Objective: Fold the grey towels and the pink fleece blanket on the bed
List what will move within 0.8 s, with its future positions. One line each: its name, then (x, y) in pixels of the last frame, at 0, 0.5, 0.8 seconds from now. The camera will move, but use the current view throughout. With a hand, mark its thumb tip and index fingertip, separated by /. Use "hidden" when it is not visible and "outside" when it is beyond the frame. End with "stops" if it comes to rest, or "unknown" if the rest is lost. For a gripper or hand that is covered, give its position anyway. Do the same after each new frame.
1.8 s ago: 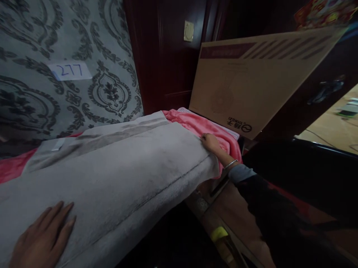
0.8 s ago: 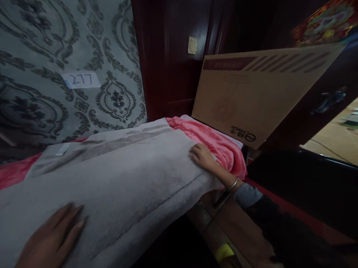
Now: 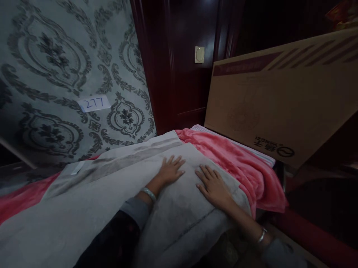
left hand: (184, 173)/(185, 162) (195, 167)/(198, 162) (187, 155)/(188, 150)

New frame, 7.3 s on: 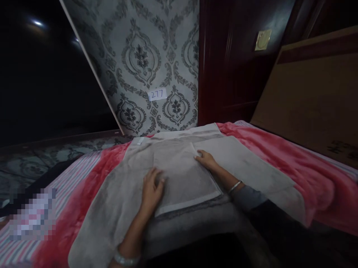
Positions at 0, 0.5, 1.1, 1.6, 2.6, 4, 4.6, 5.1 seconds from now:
left hand: (163, 180)/(164, 173) (163, 176)/(159, 167) (163, 176)/(160, 181) (163, 175)/(160, 180) (158, 176)/(161, 176) (169, 182)/(168, 173) (170, 182)/(168, 171) (188, 180)/(190, 169)
right hand: (195, 158)/(195, 152) (203, 160)/(202, 152) (204, 161)/(203, 155) (203, 156)/(202, 153) (200, 156)/(203, 150) (216, 169)/(215, 156) (220, 174)/(218, 164) (203, 188)/(200, 173)

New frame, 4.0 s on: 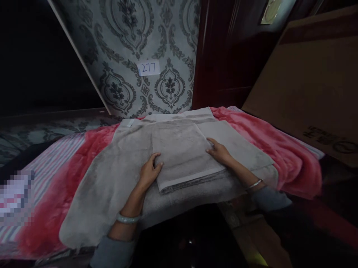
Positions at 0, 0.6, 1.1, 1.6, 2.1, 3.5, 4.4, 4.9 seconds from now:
left hand: (161, 163)/(160, 155) (162, 164)/(159, 153) (180, 161)/(182, 151) (199, 136)/(196, 128) (198, 130)/(194, 124) (199, 165)/(202, 155) (180, 139)/(176, 132) (183, 123)/(180, 121)
right hand: (206, 151)/(206, 139) (210, 155)/(209, 147) (193, 168)/(191, 154) (195, 169)/(191, 154) (200, 174)/(194, 161) (260, 152)/(260, 152) (206, 173)/(190, 162) (207, 178)/(190, 164)

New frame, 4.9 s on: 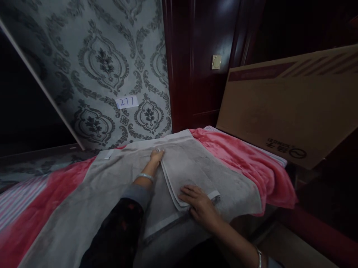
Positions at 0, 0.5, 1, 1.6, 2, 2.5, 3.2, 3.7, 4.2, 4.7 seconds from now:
grey towel with a small emblem: (176, 179) (174, 182) (175, 182) (174, 188) stops
right hand: (195, 210)/(176, 196) (188, 212)/(172, 200) (179, 211)/(172, 201) (175, 208)/(166, 189) (187, 232)/(174, 209) (162, 224)/(156, 200) (170, 158)/(170, 151) (173, 170)/(171, 160) (182, 208)/(175, 195) (170, 234)/(161, 208)

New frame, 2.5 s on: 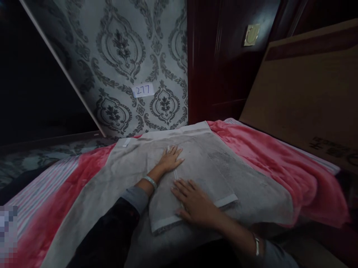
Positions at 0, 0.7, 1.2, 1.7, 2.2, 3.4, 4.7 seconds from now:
grey towel with a small emblem: (187, 182) (187, 182) (187, 182) (187, 182) (187, 182) (184, 170) (165, 199)
left hand: (183, 159)/(182, 150) (184, 160)/(178, 149) (181, 158)/(178, 149) (180, 159)/(179, 151) (176, 153)/(176, 147) (174, 124)/(171, 123) (127, 233)/(130, 232)
right hand: (174, 214)/(169, 190) (184, 150)/(184, 142) (187, 163)/(185, 152) (196, 203)/(188, 188) (182, 224)/(174, 199) (206, 151)/(204, 144) (164, 244)/(160, 223)

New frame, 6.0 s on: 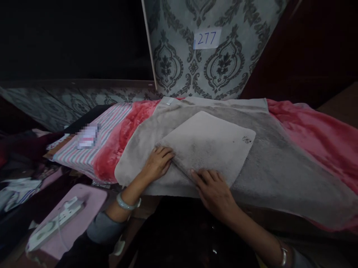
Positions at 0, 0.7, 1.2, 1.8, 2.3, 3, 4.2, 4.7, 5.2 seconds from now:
left hand: (170, 159)/(175, 157) (183, 163)/(189, 149) (184, 157)/(189, 153) (193, 157)/(198, 149) (194, 136)/(194, 124) (195, 136)/(193, 124) (177, 156)/(174, 142) (176, 154)/(173, 141) (196, 181)/(207, 164)
right hand: (200, 183)/(192, 173) (193, 171)/(195, 153) (202, 171)/(197, 158) (206, 149)/(203, 138) (205, 145)/(204, 133) (209, 133)/(210, 122) (183, 133)/(180, 125) (207, 123)/(206, 116) (205, 142)/(200, 132)

